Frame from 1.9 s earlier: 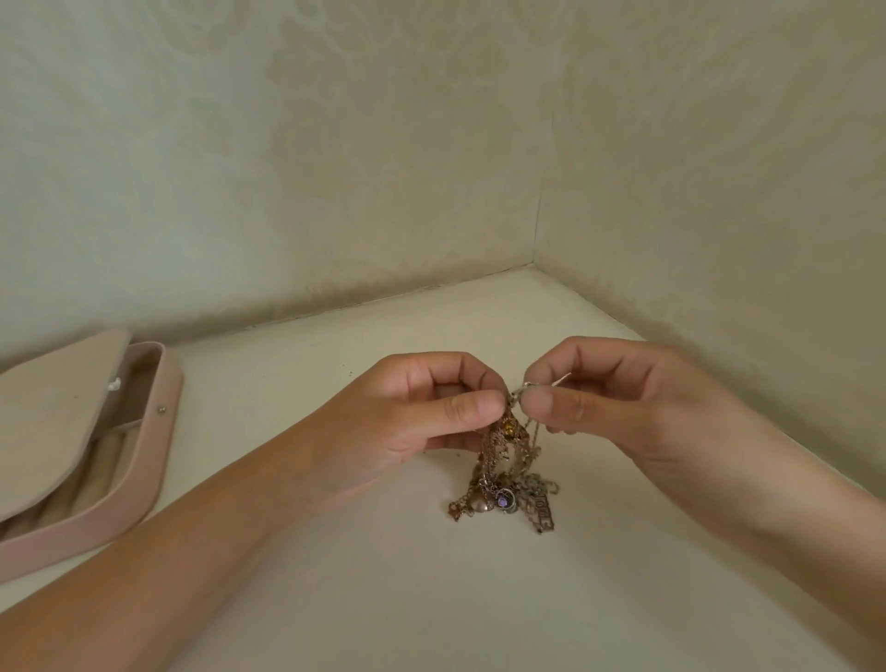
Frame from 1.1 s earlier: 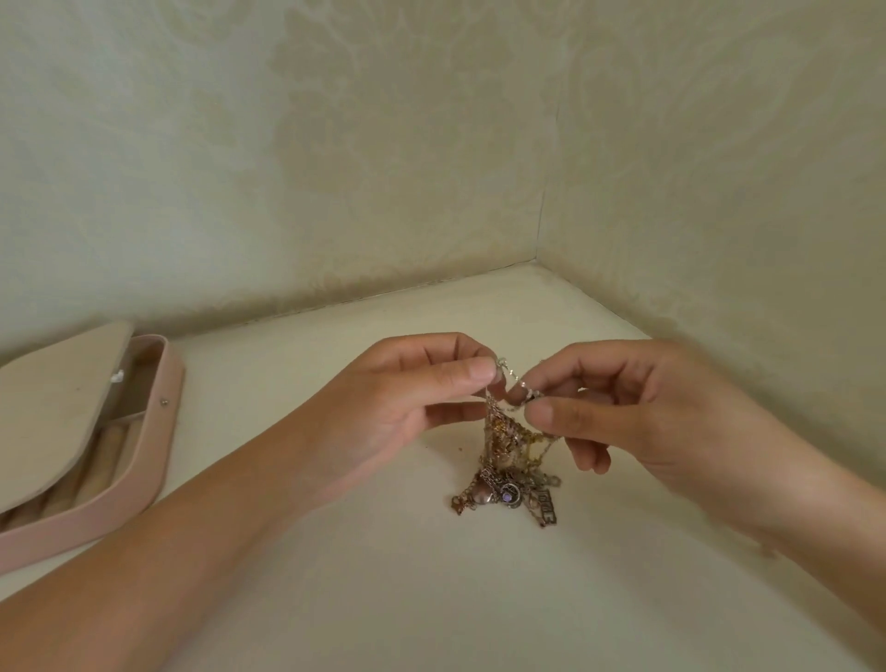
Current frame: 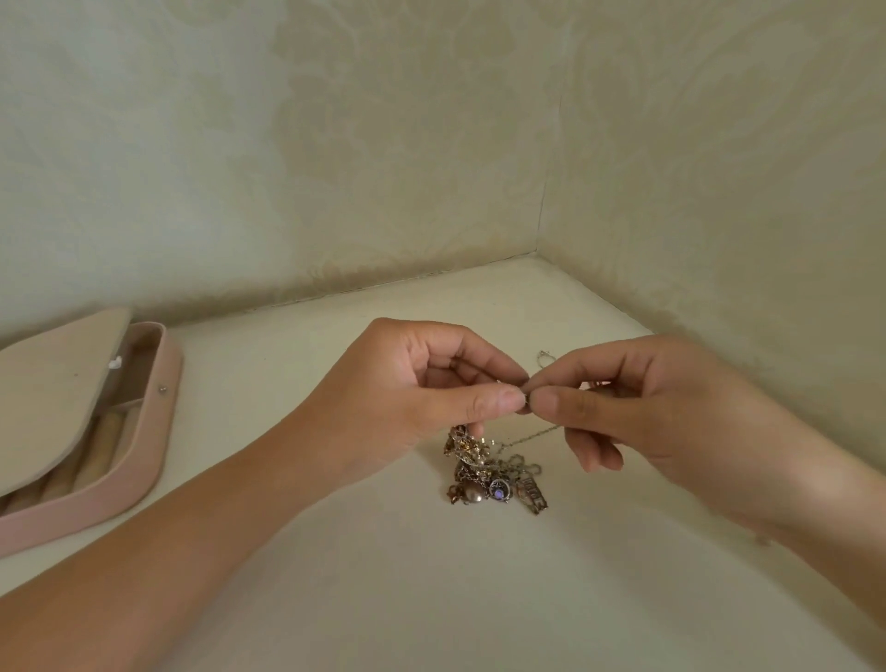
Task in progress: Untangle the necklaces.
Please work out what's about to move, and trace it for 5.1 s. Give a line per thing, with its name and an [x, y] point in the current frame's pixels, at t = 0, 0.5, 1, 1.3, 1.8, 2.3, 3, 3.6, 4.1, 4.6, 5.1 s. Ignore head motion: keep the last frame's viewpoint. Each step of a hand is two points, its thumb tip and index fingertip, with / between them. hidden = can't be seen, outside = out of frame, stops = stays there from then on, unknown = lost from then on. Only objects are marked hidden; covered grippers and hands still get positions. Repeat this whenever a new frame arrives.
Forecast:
tangled bunch of necklaces: [485, 468] [456, 460] [459, 460] [461, 461] [460, 464] [453, 452] [452, 443] [439, 432] [415, 385] [421, 409] [410, 412]
left hand: [533, 412]/[529, 394] [518, 391]/[514, 385] [513, 393]/[517, 387] [514, 391]/[515, 386] [503, 397]/[511, 398] [493, 373]/[496, 376] [487, 354]/[491, 358] [467, 323]/[470, 328] [455, 299]/[464, 317] [479, 335]/[482, 363] [473, 325]/[472, 357]
right hand: [536, 404]/[511, 415] [519, 377]/[516, 411] [519, 386]/[517, 410] [519, 385]/[519, 410] [529, 400]/[514, 408] [541, 372]/[537, 388] [467, 404]/[467, 416] [439, 410]/[441, 411] [499, 353]/[491, 361] [499, 343]/[481, 349] [488, 353]/[478, 372]

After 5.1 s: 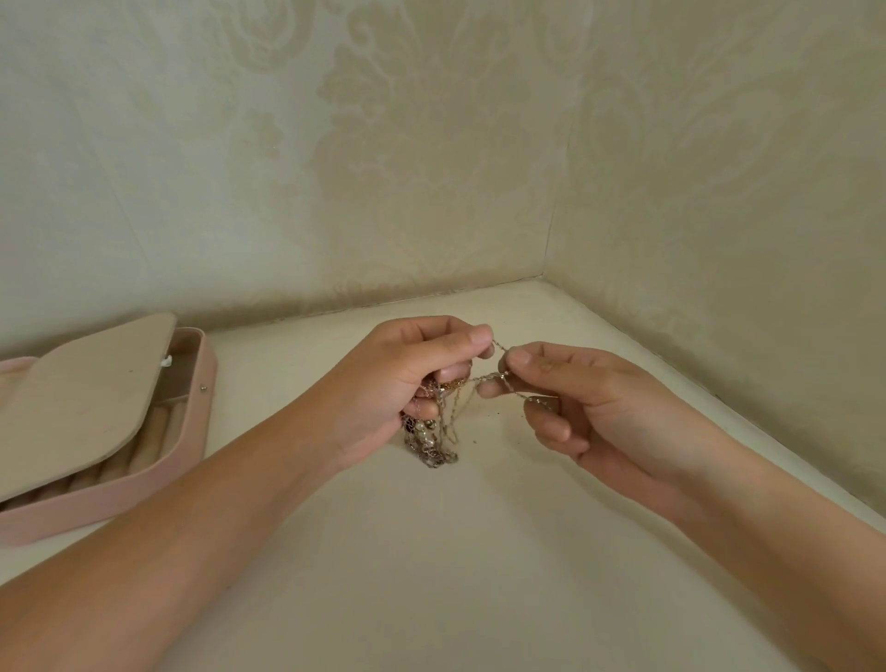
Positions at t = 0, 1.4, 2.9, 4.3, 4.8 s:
tangled bunch of necklaces: [436, 412] [421, 373] [463, 407] [481, 410] [471, 402]
left hand: [494, 336]/[492, 364] [431, 280]/[471, 291] [499, 372]/[497, 392] [506, 365]/[493, 404] [525, 332]/[493, 374]
right hand: [507, 361]/[497, 378] [527, 387]/[539, 389] [506, 393]/[512, 387] [524, 370]/[523, 381] [508, 387]/[504, 397]

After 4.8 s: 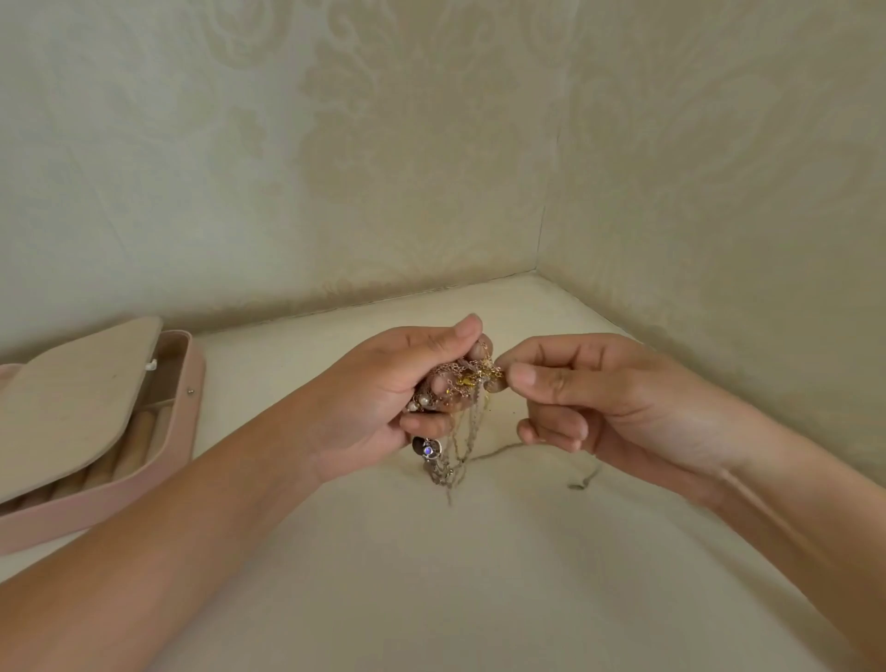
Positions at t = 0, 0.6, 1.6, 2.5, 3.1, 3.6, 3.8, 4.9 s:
tangled bunch of necklaces: [457, 399] [470, 415] [462, 400] [468, 405] [456, 411] [429, 398] [421, 380] [455, 414]
left hand: [510, 328]/[479, 371] [524, 370]/[505, 415] [483, 354]/[487, 366] [497, 353]/[501, 378] [493, 358]/[488, 378] [464, 340]/[451, 375] [452, 325]/[436, 364] [513, 347]/[496, 377]
right hand: [494, 384]/[490, 393] [526, 375]/[517, 377] [486, 378]/[508, 392] [486, 373]/[503, 369] [516, 353]/[531, 362] [588, 296]/[579, 307] [588, 311]/[592, 320] [476, 394]/[474, 391]

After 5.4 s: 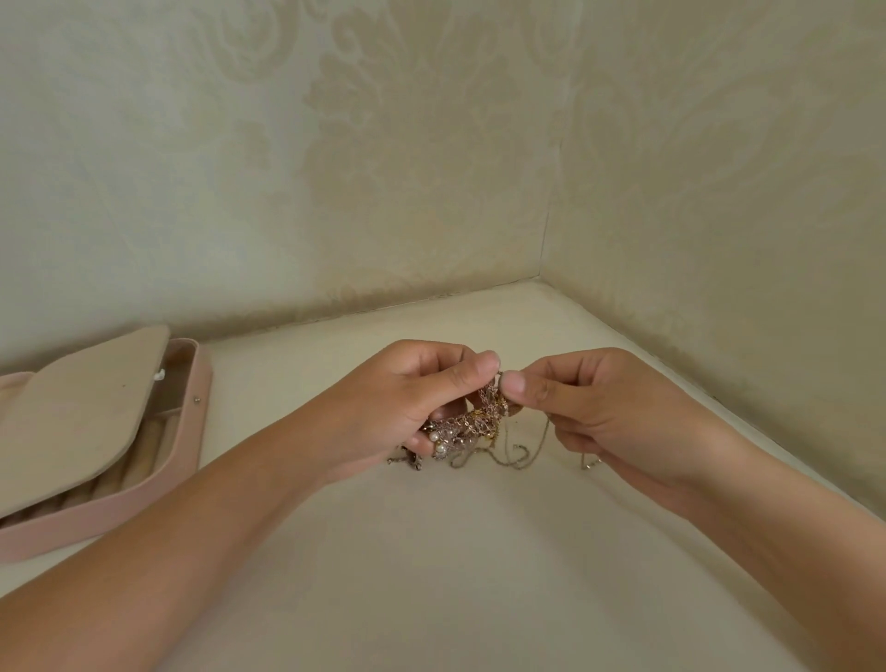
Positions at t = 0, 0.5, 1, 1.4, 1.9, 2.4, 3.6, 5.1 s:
tangled bunch of necklaces: [467, 424] [461, 416] [464, 394] [473, 399] [482, 355] [468, 344] [491, 399] [493, 430]
left hand: [504, 360]/[493, 402] [516, 376]/[483, 397] [483, 391]/[465, 363] [501, 389]/[463, 378] [462, 358]/[458, 360] [463, 343]/[437, 358] [494, 395]/[470, 384] [481, 415]/[482, 401]
right hand: [496, 385]/[494, 415] [517, 359]/[503, 397] [533, 329]/[514, 351] [521, 333]/[522, 368] [502, 387]/[490, 394] [512, 386]/[497, 394] [514, 396]/[503, 395] [507, 445]/[510, 426]

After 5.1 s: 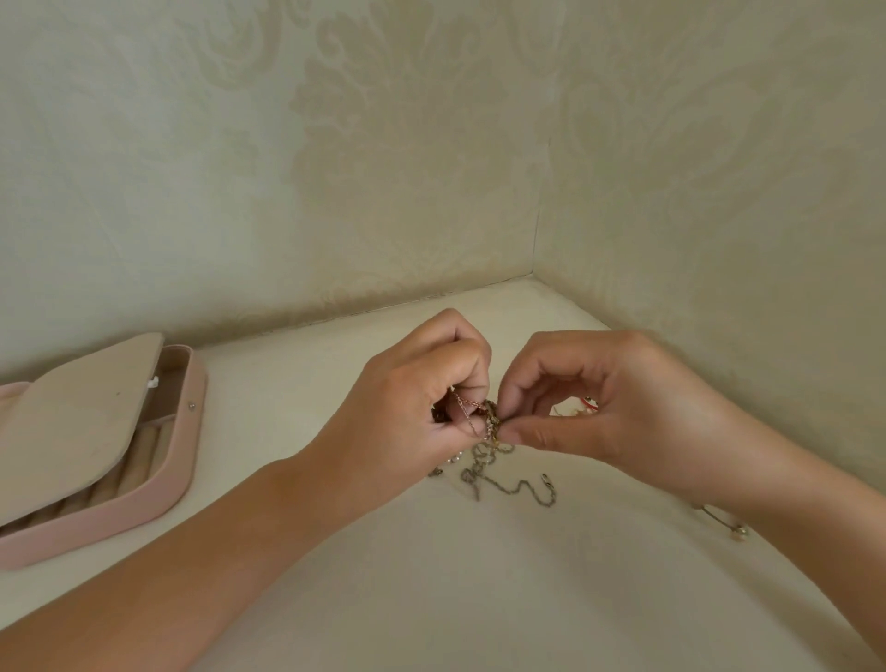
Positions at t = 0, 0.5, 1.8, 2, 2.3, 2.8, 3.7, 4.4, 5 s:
tangled bunch of necklaces: [482, 430] [483, 419] [491, 417] [493, 429] [493, 444] [461, 398] [478, 428] [479, 436] [460, 421]
left hand: [471, 415]/[469, 401] [498, 413]/[509, 392] [512, 410]/[506, 394] [507, 431]/[520, 419] [499, 448]/[503, 429] [463, 329]/[456, 356] [459, 347]/[447, 388] [463, 350]/[470, 383] [461, 315]/[476, 334]
right hand: [496, 444]/[498, 425] [511, 414]/[526, 403] [534, 344]/[533, 333] [538, 323]/[547, 318] [550, 324]/[544, 326] [563, 319]/[563, 339] [496, 373]/[499, 378] [499, 360]/[490, 360] [537, 308]/[558, 341]

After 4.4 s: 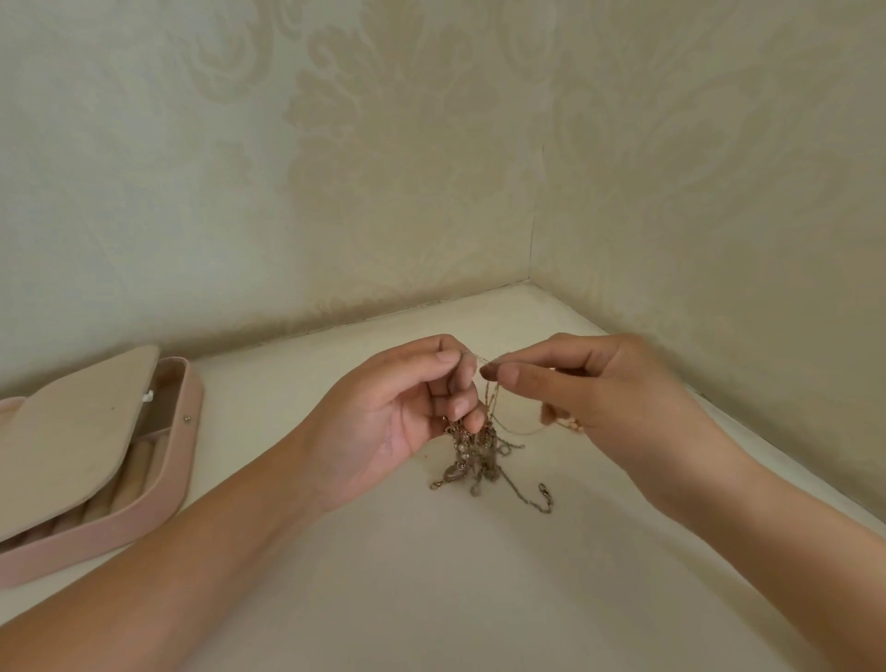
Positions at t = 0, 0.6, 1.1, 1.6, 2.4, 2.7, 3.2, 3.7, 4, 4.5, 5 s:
tangled bunch of necklaces: [473, 446] [453, 432] [481, 424] [498, 437] [486, 410] [484, 420] [483, 419] [456, 401] [476, 416] [465, 421] [461, 435]
left hand: [456, 360]/[463, 394] [453, 326]/[469, 344] [479, 402]/[477, 382] [494, 456]/[518, 436] [486, 423]/[484, 410] [487, 419]/[489, 410] [485, 383]/[473, 393] [476, 380]/[439, 394] [481, 413]/[424, 396] [469, 388]/[474, 392] [488, 381]/[457, 416]
right hand: [493, 369]/[484, 369] [530, 317]/[551, 350] [558, 292]/[564, 323] [565, 310]/[540, 302] [526, 337]/[548, 334] [484, 395]/[483, 385] [506, 374]/[508, 376] [549, 343]/[532, 355] [540, 332]/[532, 342] [538, 364]/[540, 314] [568, 292]/[584, 322]

